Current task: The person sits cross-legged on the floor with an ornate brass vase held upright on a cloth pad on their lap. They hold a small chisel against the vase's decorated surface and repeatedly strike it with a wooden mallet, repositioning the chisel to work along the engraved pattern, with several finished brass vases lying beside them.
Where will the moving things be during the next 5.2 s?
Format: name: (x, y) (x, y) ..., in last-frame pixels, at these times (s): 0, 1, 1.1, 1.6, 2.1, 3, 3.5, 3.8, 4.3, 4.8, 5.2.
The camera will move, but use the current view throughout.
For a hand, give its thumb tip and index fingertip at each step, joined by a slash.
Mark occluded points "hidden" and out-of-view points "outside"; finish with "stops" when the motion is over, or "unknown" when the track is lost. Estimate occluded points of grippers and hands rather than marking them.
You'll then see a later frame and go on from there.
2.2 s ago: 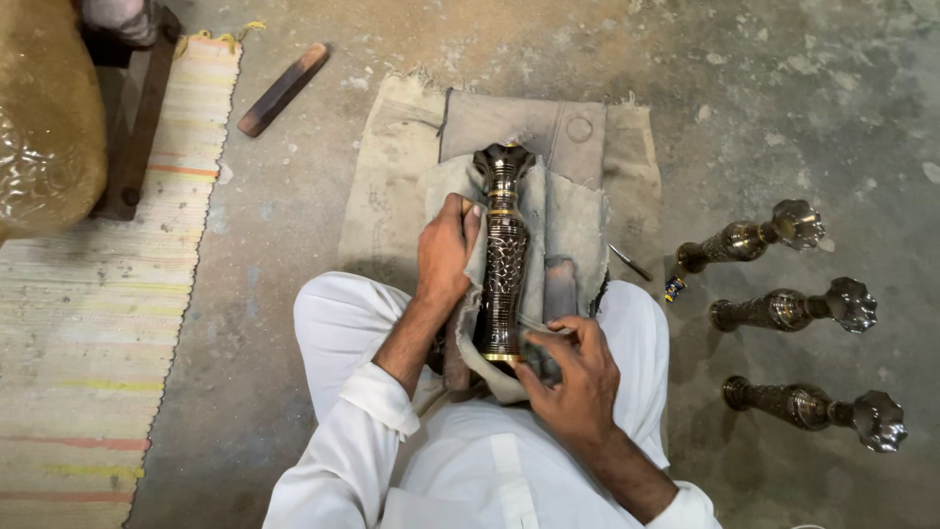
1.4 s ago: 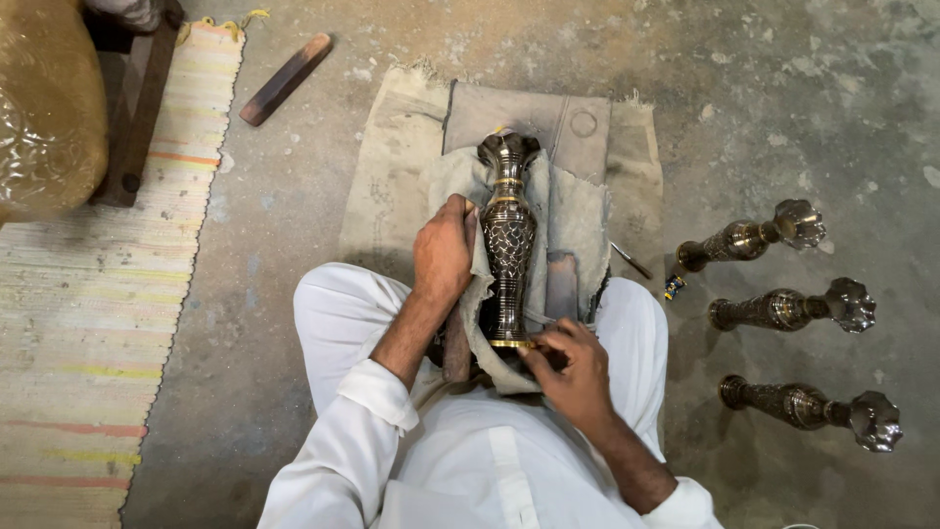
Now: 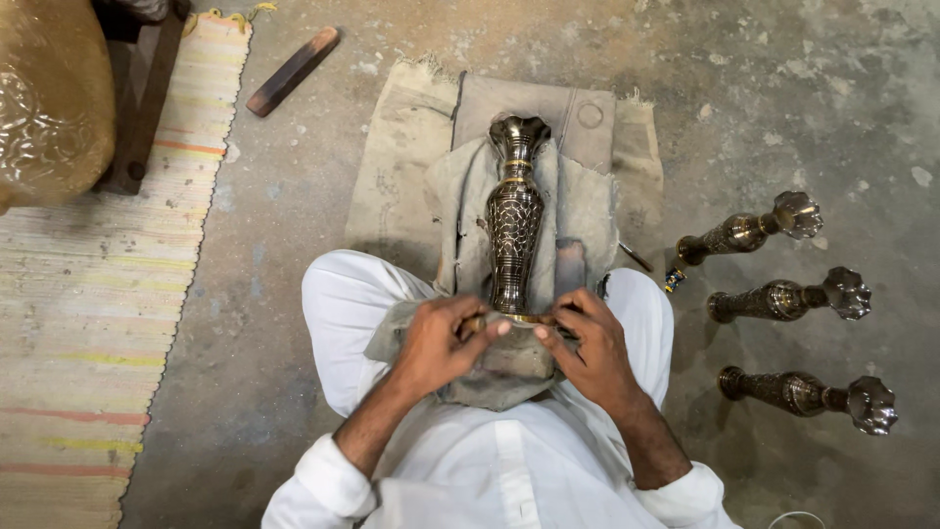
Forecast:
engraved brass vase: (514, 220) (459, 299) stops
small wooden-handled chisel: (474, 323) (361, 357) (367, 354) (393, 338) (480, 338) (488, 336) (495, 325) (500, 320) (495, 315) (488, 299) (496, 296)
dark wooden mallet stick: hidden hidden hidden (599, 385) (599, 370) (610, 357) (637, 337) (636, 335) (625, 336) (600, 310) (613, 274)
thin grey cloth strap: (517, 317) (482, 369) stops
left hand: (504, 329)/(487, 324) (370, 366)/(364, 338) (378, 363)/(377, 337) (402, 349)/(405, 327) (472, 360)/(486, 326) (483, 356)/(492, 327) (487, 343)/(498, 316) (492, 342)/(504, 311) (489, 334)/(498, 304) (487, 320)/(488, 281) (496, 321)/(491, 287)
right hand: (539, 332)/(547, 323) (530, 336)/(530, 332) (531, 335)/(528, 329) (583, 390)/(575, 377) (584, 405)/(578, 374) (614, 367)/(624, 336) (618, 346)/(639, 324) (625, 358)/(638, 326) (625, 352)/(639, 315) (581, 336)/(601, 323) (613, 292)/(617, 277)

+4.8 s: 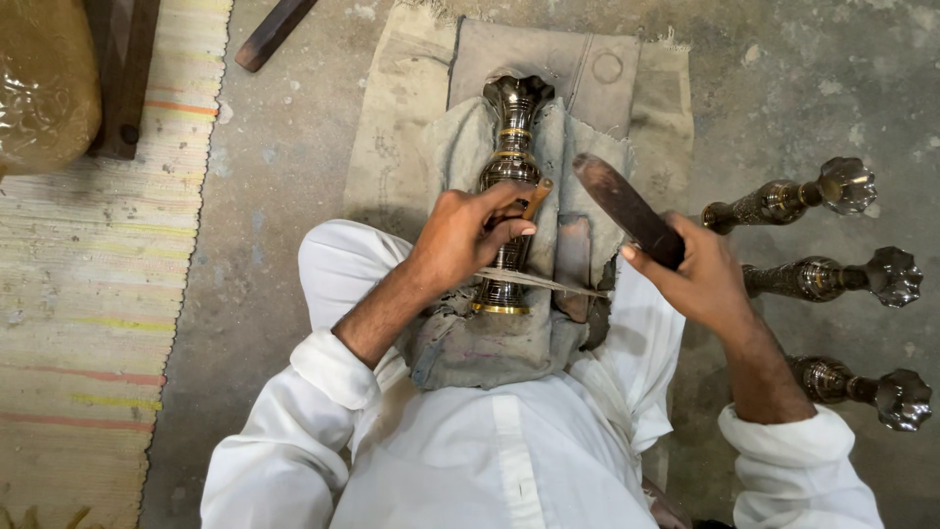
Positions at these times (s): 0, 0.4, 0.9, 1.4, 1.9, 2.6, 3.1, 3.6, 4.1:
small wooden-handled chisel: (533, 203) (542, 201) (540, 208) (545, 207) (544, 201) (515, 199) (516, 193) (515, 197) (519, 201)
dark wooden mallet stick: (649, 228) (671, 181) (678, 188) (697, 172) (739, 144) (659, 148) (666, 123) (679, 138) (670, 131)
left hand: (531, 226)/(534, 184) (540, 228)/(537, 192) (538, 229)/(534, 195) (541, 230)/(540, 196) (541, 225)/(539, 188) (524, 220)/(511, 185) stops
right hand: (627, 255)/(649, 243) (669, 202)/(676, 183) (666, 196)/(681, 180) (671, 192)/(688, 176) (684, 179)/(704, 160) (645, 162)/(651, 144) (667, 149)/(662, 124) (660, 148)/(661, 130) (667, 151)/(676, 123)

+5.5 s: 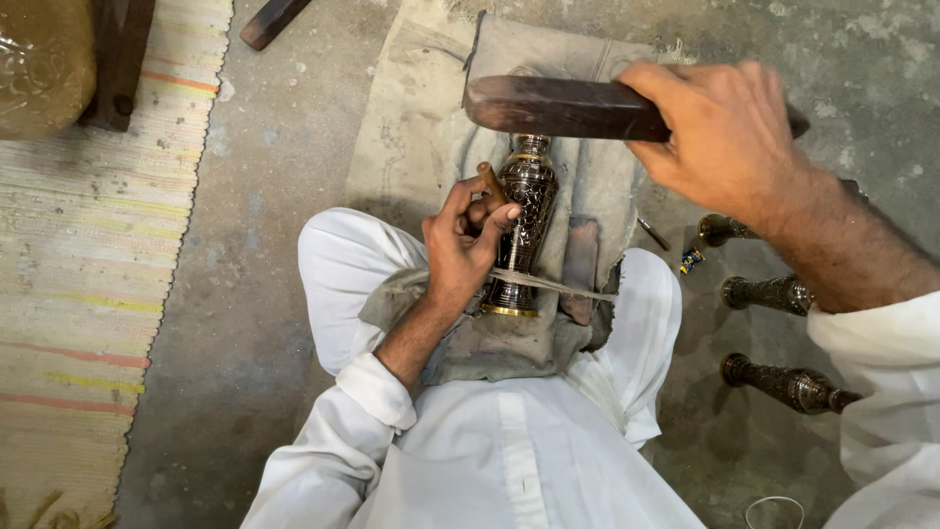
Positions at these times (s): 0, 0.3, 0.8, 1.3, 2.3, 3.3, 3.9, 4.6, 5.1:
engraved brass vase: (526, 195) (526, 195) (526, 195) (526, 195) (526, 195) (539, 195) (546, 186) stops
small wooden-handled chisel: (495, 188) (494, 188) (497, 189) (502, 190) (465, 179) (499, 184) (533, 187) stops
dark wooden mallet stick: (634, 113) (683, 99) (667, 88) (645, 78) (661, 128) (602, 282) (667, 247) (684, 164) (747, 125)
left hand: (511, 206)/(492, 179) (510, 205)/(490, 180) (514, 210)/(494, 181) (517, 209)/(497, 182) (489, 196)/(474, 174) (514, 211)/(504, 179) (552, 203)/(535, 169) stops
right hand: (632, 133)/(625, 100) (635, 117)/(609, 83) (637, 113)/(614, 67) (653, 123)/(626, 68) (644, 154)/(641, 127) (556, 318)/(583, 307) (639, 272)/(642, 252) (670, 163)/(681, 151) (721, 140)/(709, 106)

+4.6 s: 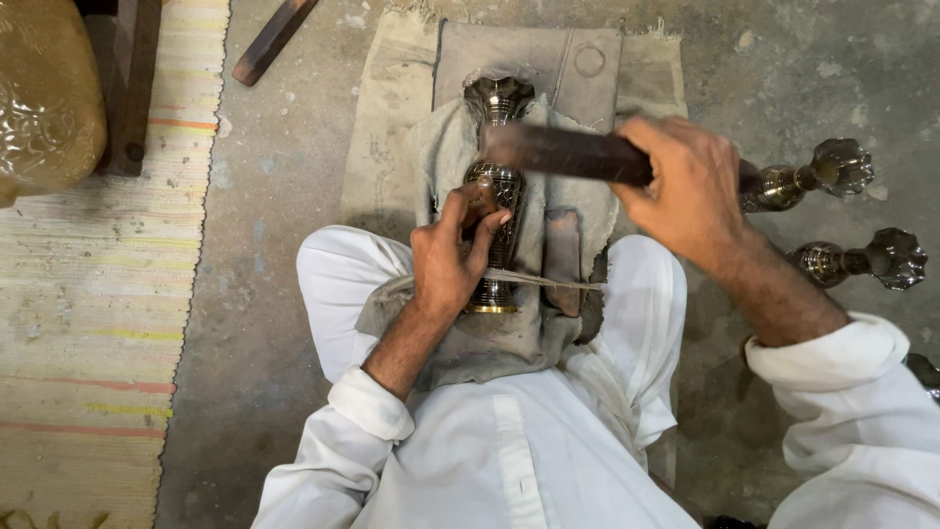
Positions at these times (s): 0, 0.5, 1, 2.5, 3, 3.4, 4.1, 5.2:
small wooden-handled chisel: (485, 203) (487, 202) (493, 200) (504, 202) (510, 197) (509, 202) (511, 199) (511, 193)
dark wooden mallet stick: (623, 160) (673, 117) (646, 114) (664, 128) (644, 127) (665, 143) stops
left hand: (502, 214)/(478, 186) (504, 212)/(480, 187) (506, 215)/(484, 184) (513, 218)/(494, 186) (513, 219)/(499, 185) stops
right hand: (610, 161)/(618, 149) (653, 133)/(634, 104) (639, 130)/(636, 115) (654, 138)/(637, 108) (645, 148)/(649, 120) (658, 159)/(650, 132) (654, 155)/(661, 138) (657, 154)/(650, 124)

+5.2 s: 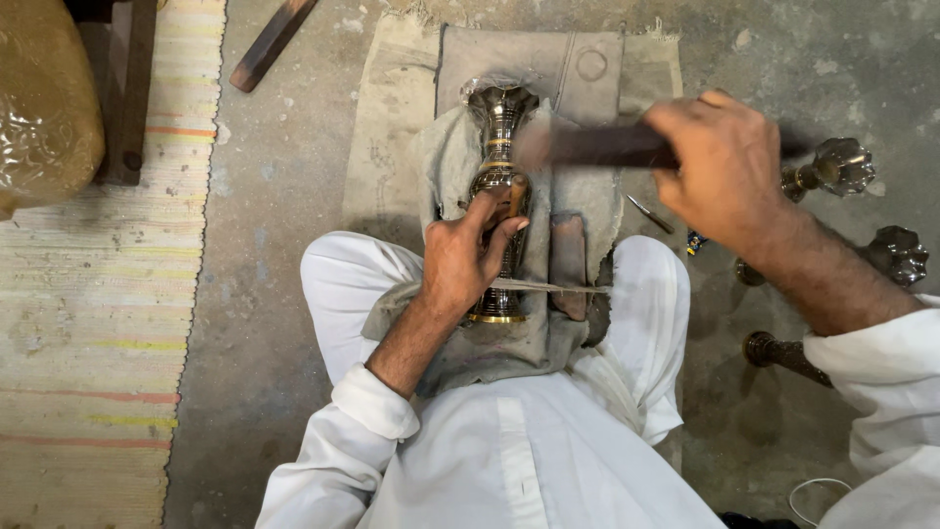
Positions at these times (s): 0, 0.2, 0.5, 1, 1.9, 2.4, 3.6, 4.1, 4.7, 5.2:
small wooden-handled chisel: (515, 200) (516, 200) (516, 199) (486, 200) (537, 199) (540, 199) (539, 202) (539, 202) (538, 205) (536, 209)
dark wooden mallet stick: (665, 145) (665, 130) (682, 140) (698, 163) (667, 183) (680, 177) (677, 198) (688, 183) (673, 197) (690, 184)
left hand: (521, 222)/(504, 187) (523, 220)/(505, 185) (521, 219)/(506, 186) (504, 205)/(489, 180) (533, 222)/(532, 191) (535, 226)/(536, 190) (532, 228)/(536, 194) (530, 229)/(536, 194) (527, 229)/(530, 199) (524, 231)/(531, 202)
right hand: (659, 160)/(651, 131) (662, 147)/(663, 126) (664, 150)/(656, 124) (681, 180)/(663, 153) (653, 202)/(664, 175) (657, 192)/(678, 177) (674, 210)/(681, 187) (658, 202)/(690, 190) (664, 211)/(682, 189) (661, 200)/(695, 194)

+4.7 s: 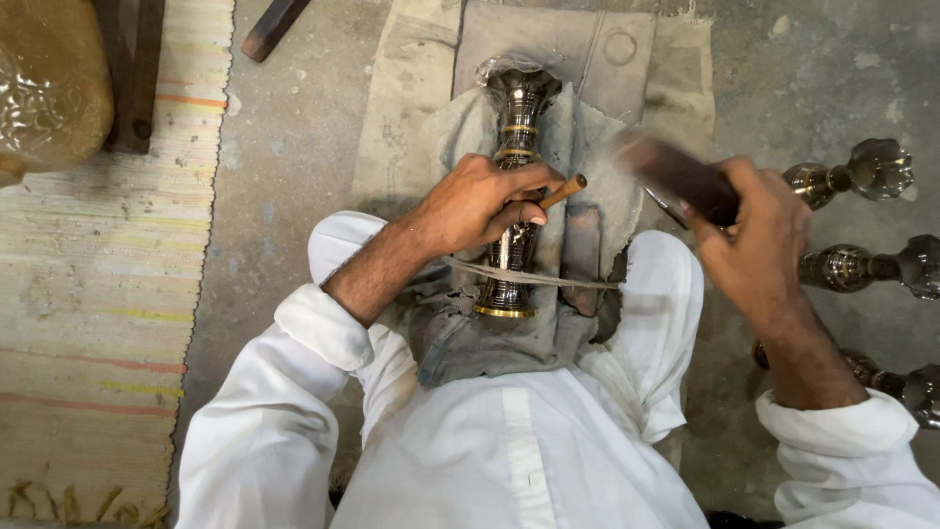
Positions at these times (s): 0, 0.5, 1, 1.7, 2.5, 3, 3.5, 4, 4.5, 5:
small wooden-handled chisel: (560, 194) (557, 198) (557, 195) (510, 207) (545, 214) (551, 215) (550, 219) (495, 168) (534, 212) (492, 194)
dark wooden mallet stick: (703, 191) (724, 178) (739, 169) (643, 272) (690, 209) (728, 197) (715, 231) (681, 244) (638, 264) (660, 219)
left hand: (547, 219)/(552, 187) (544, 220)/(553, 190) (544, 221)/(552, 189) (518, 229)/(513, 184) (540, 239)/(544, 201) (543, 239)/(549, 203) (541, 239)/(551, 204) (507, 191)/(503, 149) (530, 234)/(540, 196) (508, 211)/(492, 175)
right hand: (693, 205)/(714, 184) (691, 194)/(728, 189) (697, 200)/(733, 183) (617, 284)/(612, 268) (684, 221)/(697, 190) (683, 216)/(711, 201) (706, 237)/(706, 209) (650, 272)/(660, 253) (615, 290)/(624, 276) (640, 251)/(660, 225)

